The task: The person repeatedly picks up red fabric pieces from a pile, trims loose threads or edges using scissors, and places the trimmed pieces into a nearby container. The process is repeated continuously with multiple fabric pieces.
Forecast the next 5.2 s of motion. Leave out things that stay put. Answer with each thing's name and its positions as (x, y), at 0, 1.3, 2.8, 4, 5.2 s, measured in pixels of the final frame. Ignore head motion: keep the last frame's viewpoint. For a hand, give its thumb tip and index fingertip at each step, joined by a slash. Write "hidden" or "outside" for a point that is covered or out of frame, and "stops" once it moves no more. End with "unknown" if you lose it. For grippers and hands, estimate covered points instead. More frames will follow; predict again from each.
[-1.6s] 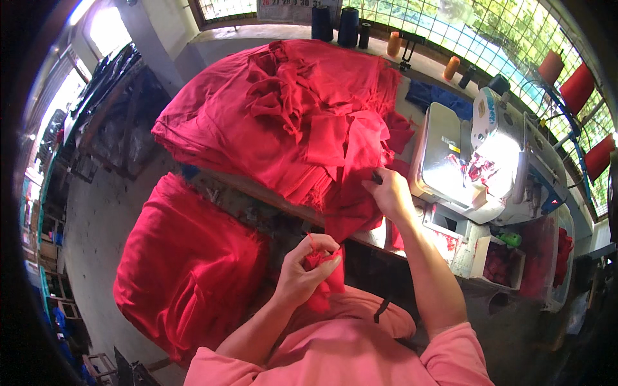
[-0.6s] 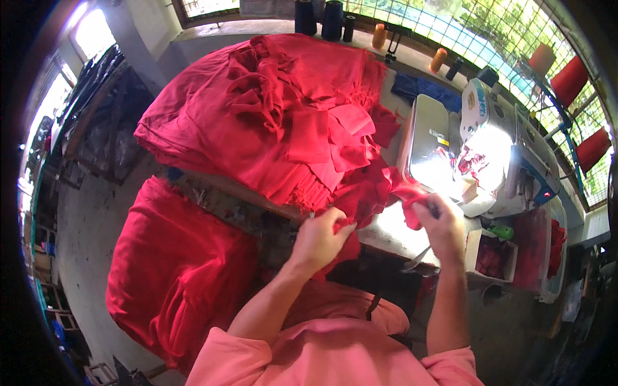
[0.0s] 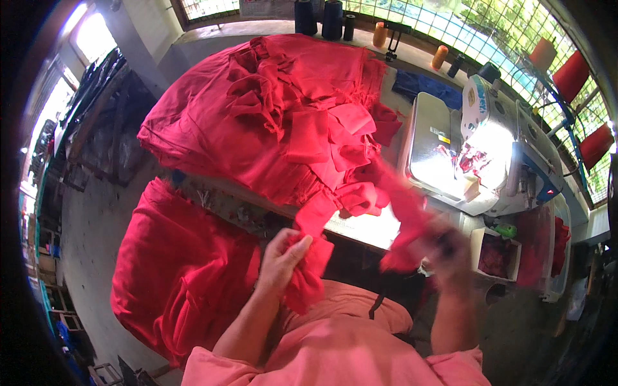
small black thread snips: (445, 248) (345, 252) (394, 237) (375, 266) (369, 199)
bunch of red fabric pieces: (309, 268) (313, 314) (330, 297) (345, 308) (337, 308)
left hand: (307, 241)/(306, 238) (306, 333)/(307, 320) (329, 315)/(338, 287) (337, 323)/(348, 310) (331, 331)/(347, 293)
right hand: (415, 243)/(421, 233) (351, 247)/(344, 257) (376, 253)/(374, 250) (387, 260)/(369, 271) (363, 203)/(370, 198)

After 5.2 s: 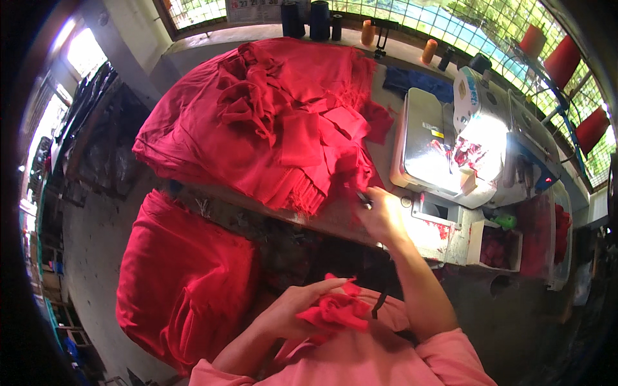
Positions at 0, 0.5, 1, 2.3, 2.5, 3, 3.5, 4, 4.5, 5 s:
small black thread snips: (364, 199) (398, 262) (346, 246) (355, 240) (348, 232) (360, 166) (373, 208) (386, 256) (373, 250) (409, 209)
bunch of red fabric pieces: (338, 311) (362, 293) (350, 300) (347, 293) (346, 293) (341, 296) (335, 300) (353, 299) (345, 304) (344, 304)
left hand: (334, 333)/(346, 295) (367, 312)/(382, 286) (345, 321)/(359, 294) (344, 312)/(350, 286) (344, 312)/(350, 287) (341, 315)/(340, 262) (325, 324)/(335, 269) (353, 318)/(354, 285) (344, 319)/(350, 291) (340, 322)/(347, 293)
right hand: (358, 203)/(365, 198) (381, 269)/(370, 257) (352, 243)/(348, 256) (367, 234)/(356, 246) (354, 227)/(351, 242) (347, 177)/(350, 176) (409, 244)/(406, 236) (380, 270)/(370, 267) (379, 249)/(369, 266) (396, 224)/(393, 218)

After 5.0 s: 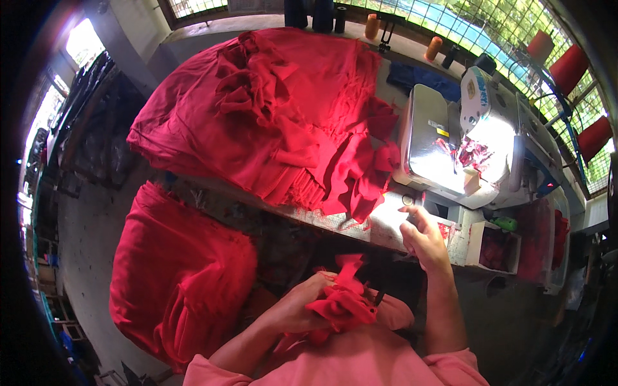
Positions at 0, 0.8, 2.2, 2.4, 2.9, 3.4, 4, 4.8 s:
small black thread snips: (411, 207) (395, 250) (440, 247) (401, 267) (380, 231) (421, 186) (449, 235) (386, 189)
bunch of red fabric pieces: (343, 303) (362, 290) (355, 298) (372, 288) (366, 288) (356, 274) (357, 291) (344, 293)
left hand: (339, 321)/(346, 292) (347, 308)/(361, 274) (347, 320)/(355, 253) (376, 302)/(377, 251) (372, 308)/(376, 269) (356, 290)/(359, 253) (348, 314)/(366, 276) (341, 314)/(351, 275)
right hand: (397, 222)/(394, 215) (382, 258)/(372, 257) (420, 246)/(420, 243) (388, 267)/(387, 260) (380, 231)/(386, 246) (405, 179)/(407, 178) (432, 230)/(429, 228) (382, 194)/(383, 186)

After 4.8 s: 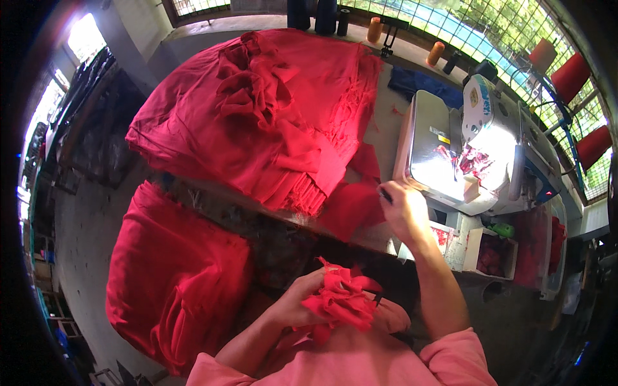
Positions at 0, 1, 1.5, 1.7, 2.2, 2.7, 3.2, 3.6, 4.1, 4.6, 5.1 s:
small black thread snips: (385, 195) (408, 287) (481, 327) (496, 334) (474, 334) (474, 328) (477, 325) (449, 307) (395, 270) (374, 179) (362, 278)
bunch of red fabric pieces: (343, 299) (354, 303) (484, 311) (586, 275) (556, 258) (579, 227) (555, 239) (558, 230) stops
chain of red fabric pieces: hidden hidden hidden hidden hidden hidden hidden hidden (286, 161) (297, 187) (328, 246)
left hand: (339, 319)/(349, 281) (341, 343)/(365, 293) (467, 342)/(486, 290) (573, 288)/(594, 241) (540, 257)/(560, 256) (580, 228)/(589, 214) (545, 248)/(557, 236) (544, 278)/(559, 267) (295, 162)/(277, 147) (270, 235)/(272, 207) (320, 261)/(325, 228)
right hand: (381, 200)/(383, 192) (398, 289)/(397, 281) (485, 313)/(485, 303) (495, 321)/(488, 319) (474, 326)/(468, 323) (473, 320)/(468, 317) (475, 316)/(469, 313) (462, 303)/(456, 301) (384, 267)/(378, 263) (355, 185)/(357, 178) (341, 284)/(345, 270)

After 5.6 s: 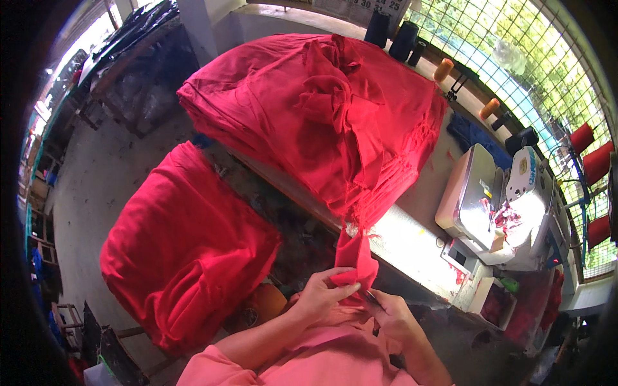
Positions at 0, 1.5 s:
small black thread snips: (373, 299) (371, 176)
chain of red fabric pieces: (353, 268) (333, 271)
left hand: (356, 288)/(356, 273) (329, 293)/(335, 279)
right hand: (365, 304)/(363, 294) (367, 179)/(373, 171)

